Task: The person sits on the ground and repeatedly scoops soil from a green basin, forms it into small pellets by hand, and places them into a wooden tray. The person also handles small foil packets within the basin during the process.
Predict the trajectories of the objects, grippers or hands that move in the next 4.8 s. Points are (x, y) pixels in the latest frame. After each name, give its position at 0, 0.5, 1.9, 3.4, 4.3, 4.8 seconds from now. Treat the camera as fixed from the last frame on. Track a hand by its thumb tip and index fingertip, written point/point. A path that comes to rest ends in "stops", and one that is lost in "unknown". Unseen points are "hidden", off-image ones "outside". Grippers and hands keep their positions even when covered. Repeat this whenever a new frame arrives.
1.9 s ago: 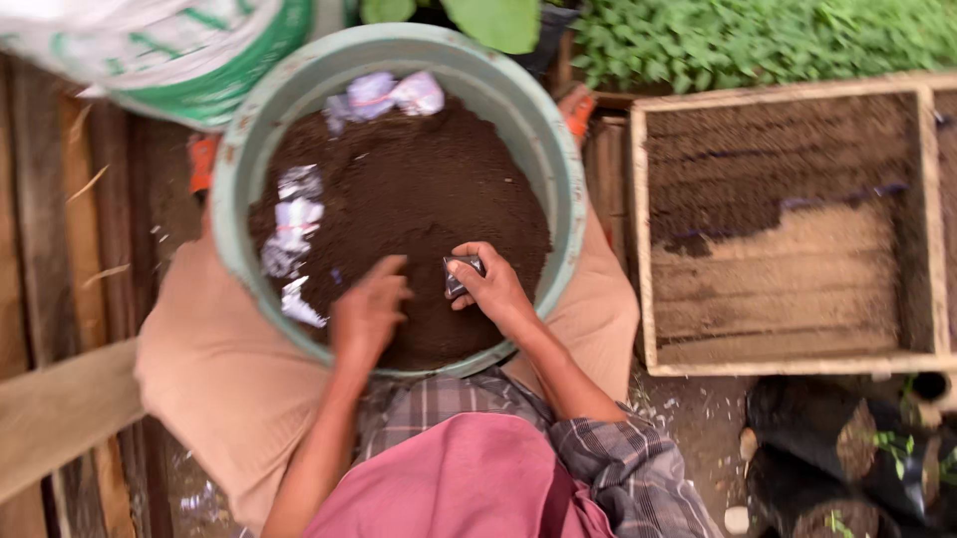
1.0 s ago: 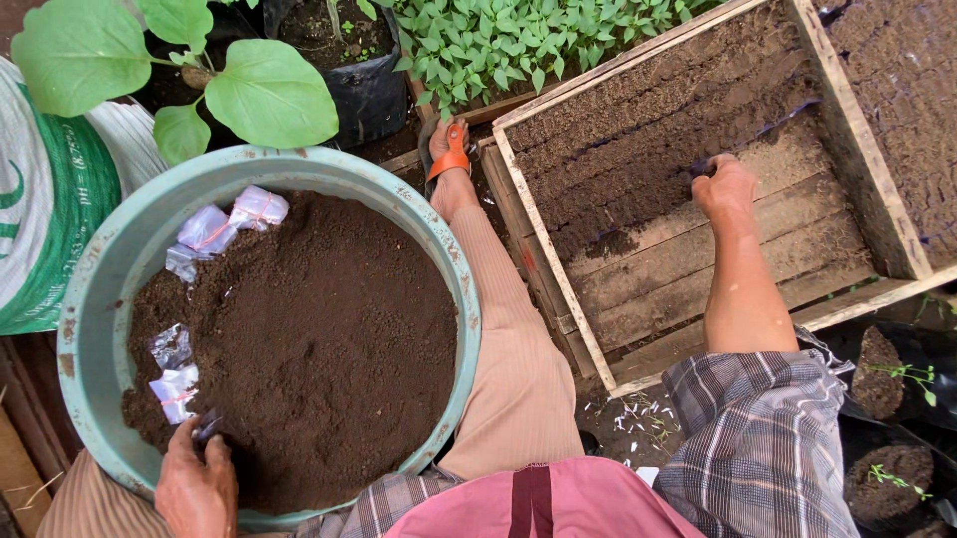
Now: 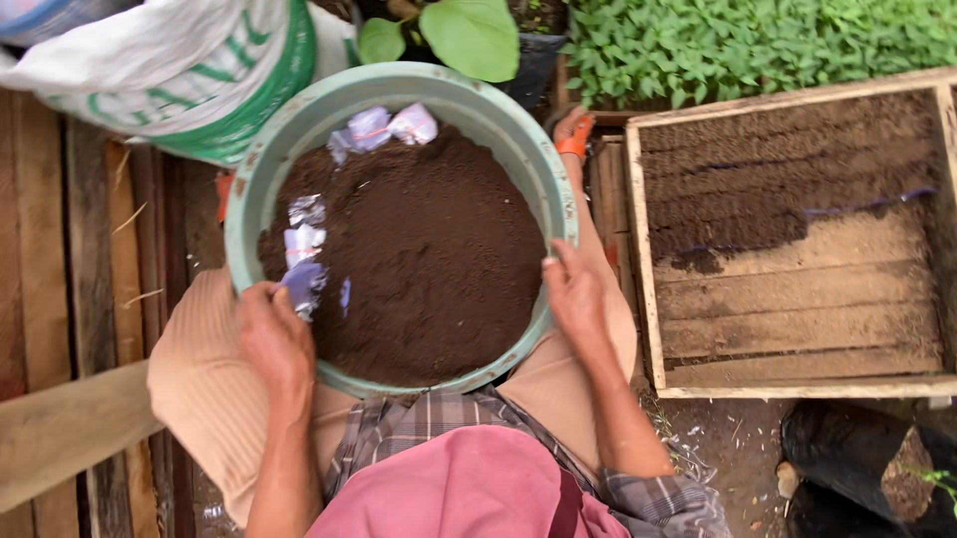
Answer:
bundle of shiny plastic sleeves: (304, 285) (343, 296) hidden (415, 309) (334, 298) (309, 299)
small translucent plastic bag: hidden hidden hidden hidden (413, 295) (381, 280)
left hand: (279, 291)/(275, 287) (310, 303)/(312, 296) (388, 301)/(413, 304) (388, 284)/(397, 304) (322, 300)/(299, 280) (367, 287)/(377, 282)
right hand: (552, 265)/(551, 242) (358, 292)/(358, 270) (368, 294)/(394, 308) (414, 302)/(416, 293) (420, 301)/(421, 309) (368, 296)/(385, 296)

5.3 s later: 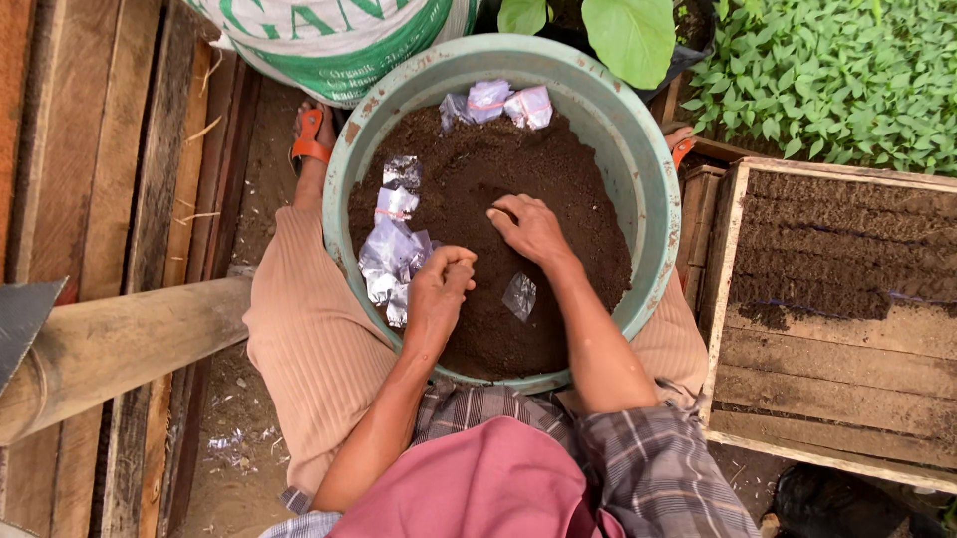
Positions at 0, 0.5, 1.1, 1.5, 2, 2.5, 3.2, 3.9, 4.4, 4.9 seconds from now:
small translucent plastic bag: (519, 296) (522, 297) (528, 318) (529, 315) (503, 296) (443, 261) (472, 286) (550, 333) (548, 326) (536, 328)
left hand: (466, 265)/(473, 256) (491, 287)/(506, 280) (515, 300)/(516, 298) (505, 305)/(499, 288) (494, 288)/(499, 281) (428, 259)/(435, 250) (456, 269)/(462, 266) (540, 309)/(543, 309) (539, 308)/(540, 305) (520, 317)/(515, 305)
right hand: (490, 213)/(493, 207) (519, 321)/(524, 302) (563, 306)/(542, 308) (543, 309)/(542, 319) (512, 298)/(522, 310) (436, 216)/(443, 213) (493, 351)/(493, 323) (538, 279)/(555, 274) (589, 251)/(580, 237) (557, 276)/(542, 281)

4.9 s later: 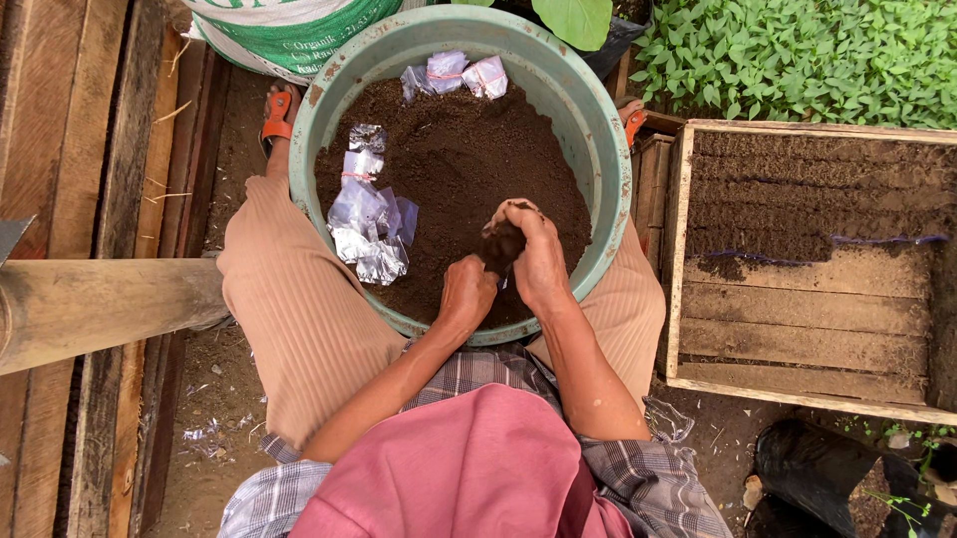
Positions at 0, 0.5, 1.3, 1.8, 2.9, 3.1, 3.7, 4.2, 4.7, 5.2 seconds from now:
small translucent plastic bag: (499, 275) (501, 264) (498, 257) (484, 243) (489, 244) (487, 247) (482, 247) (483, 244) (496, 246) (712, 243)
left hand: (486, 271)/(482, 263) (487, 258)/(479, 237) (490, 257)/(494, 239) (473, 237)/(477, 220) (473, 239)/(476, 224) (471, 238)/(472, 224) (468, 236)/(467, 223) (470, 239)/(471, 228) (484, 249)/(486, 235) (405, 226)/(416, 203)
right hand: (511, 210)/(498, 218) (515, 262)/(517, 256) (505, 249)/(502, 238) (501, 270)/(498, 251) (511, 244)/(508, 228) (509, 241)/(502, 219) (493, 277)/(503, 241) (504, 243)/(497, 223) (483, 241)/(493, 224) (692, 240)/(704, 229)

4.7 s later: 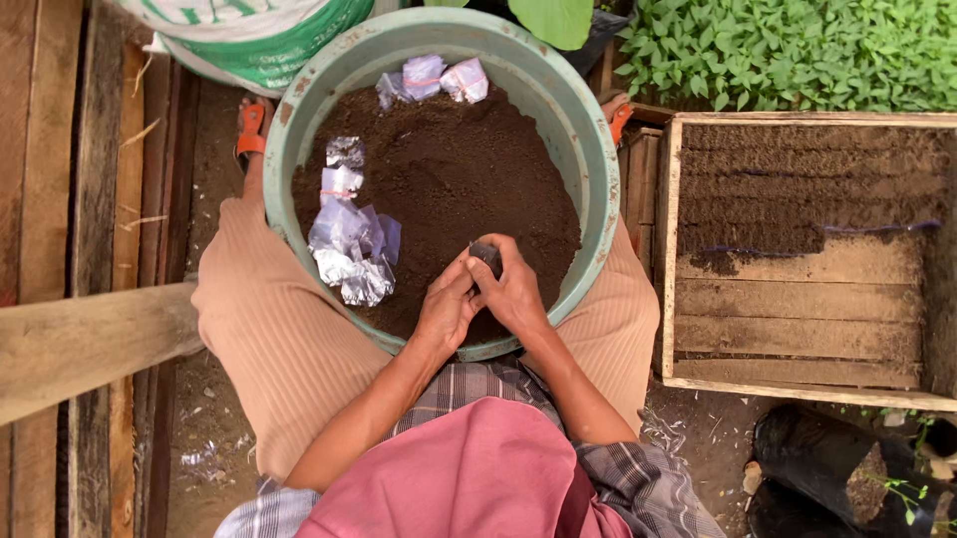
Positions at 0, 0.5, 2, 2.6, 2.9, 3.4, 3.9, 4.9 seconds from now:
small translucent plastic bag: (484, 260) (705, 246) hidden hidden hidden hidden hidden hidden
small translucent plastic bag: hidden hidden (503, 240) (479, 253) (472, 258) (475, 266) (475, 263) (473, 272)
left hand: (473, 264)/(475, 247) (390, 242)/(401, 218) (493, 238)/(493, 230) (481, 268)/(470, 260) (465, 258)/(472, 256) (468, 263)/(471, 265) (470, 260)/(473, 254) (462, 261)/(452, 243)
right hand: (470, 259)/(481, 239) (684, 244)/(696, 231) (564, 232)/(550, 215) (484, 269)/(499, 277) (496, 242)/(496, 244) (493, 225)/(512, 223) (490, 182)/(483, 170) (502, 241)/(492, 249)

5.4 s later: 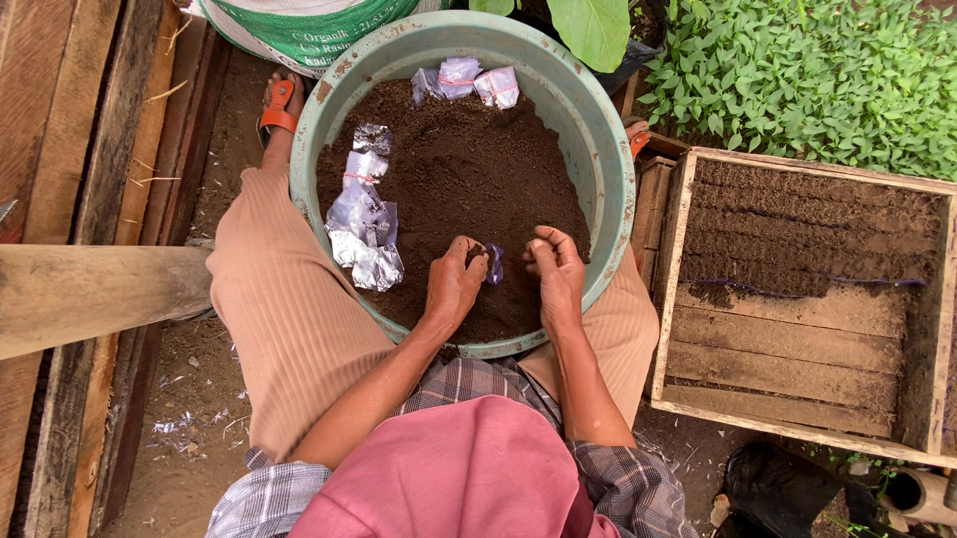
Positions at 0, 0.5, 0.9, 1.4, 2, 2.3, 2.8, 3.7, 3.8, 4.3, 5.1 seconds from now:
bundle of shiny plastic sleeves: (363, 236) (363, 236) (363, 236) (363, 236) (363, 236) (363, 236) (363, 236) (363, 236) (363, 236) (384, 266) (376, 264)
small translucent plastic bag: (490, 263) (492, 262) (496, 271) (488, 263) (482, 252) (476, 243) (473, 245) (479, 250) (482, 248) (559, 248) (833, 282)
left hand: (477, 256)/(481, 254) (484, 256)/(486, 253) (484, 262)/(483, 249) (479, 264)/(478, 246) (466, 242)/(472, 226) (462, 235)/(464, 217) (463, 238)/(466, 223) (477, 248)/(479, 231) (474, 249)/(476, 234) (385, 212)/(401, 184) (393, 218)/(395, 208)
right hand: (535, 242)/(538, 231) (527, 237)/(520, 245) (533, 192)/(515, 213) (502, 252)/(496, 232) (516, 246)/(500, 234) (492, 272)/(492, 255) (493, 247)/(483, 228) (496, 240)/(491, 230) (509, 231)/(503, 217) (557, 241)/(559, 227) (826, 297)/(841, 279)

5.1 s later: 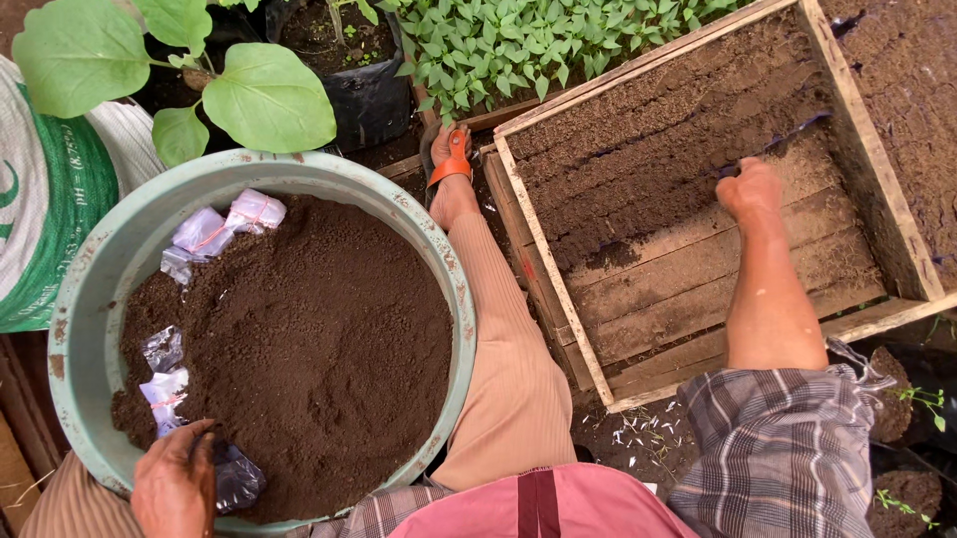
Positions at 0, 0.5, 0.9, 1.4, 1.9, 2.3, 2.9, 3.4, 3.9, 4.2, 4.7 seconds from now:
bundle of shiny plastic sleeves: (232, 475) (193, 468) stops
small translucent plastic bag: hidden (207, 446) (218, 468) (234, 486) (271, 476) (265, 463) (275, 469) (285, 450) (303, 422) (306, 412) (323, 409)
left hand: (206, 435)/(208, 419) (191, 441)/(199, 438) (190, 462)/(192, 452) (210, 471)/(241, 473) (239, 453)/(268, 472) (246, 447)/(256, 444) (258, 455)/(260, 441) (290, 443)/(300, 440) (289, 426)/(298, 412) (295, 418)/(297, 416) (313, 412)/(312, 409)
right hand: (731, 195)/(739, 163) (633, 195)/(636, 176) (241, 469)/(229, 440) (230, 506)/(242, 504) (266, 460)/(285, 458) (289, 455)/(280, 447) (278, 461)/(294, 468) (269, 486)/(288, 485) (346, 422)/(344, 391) (319, 366)/(324, 373) (241, 359)/(239, 360)

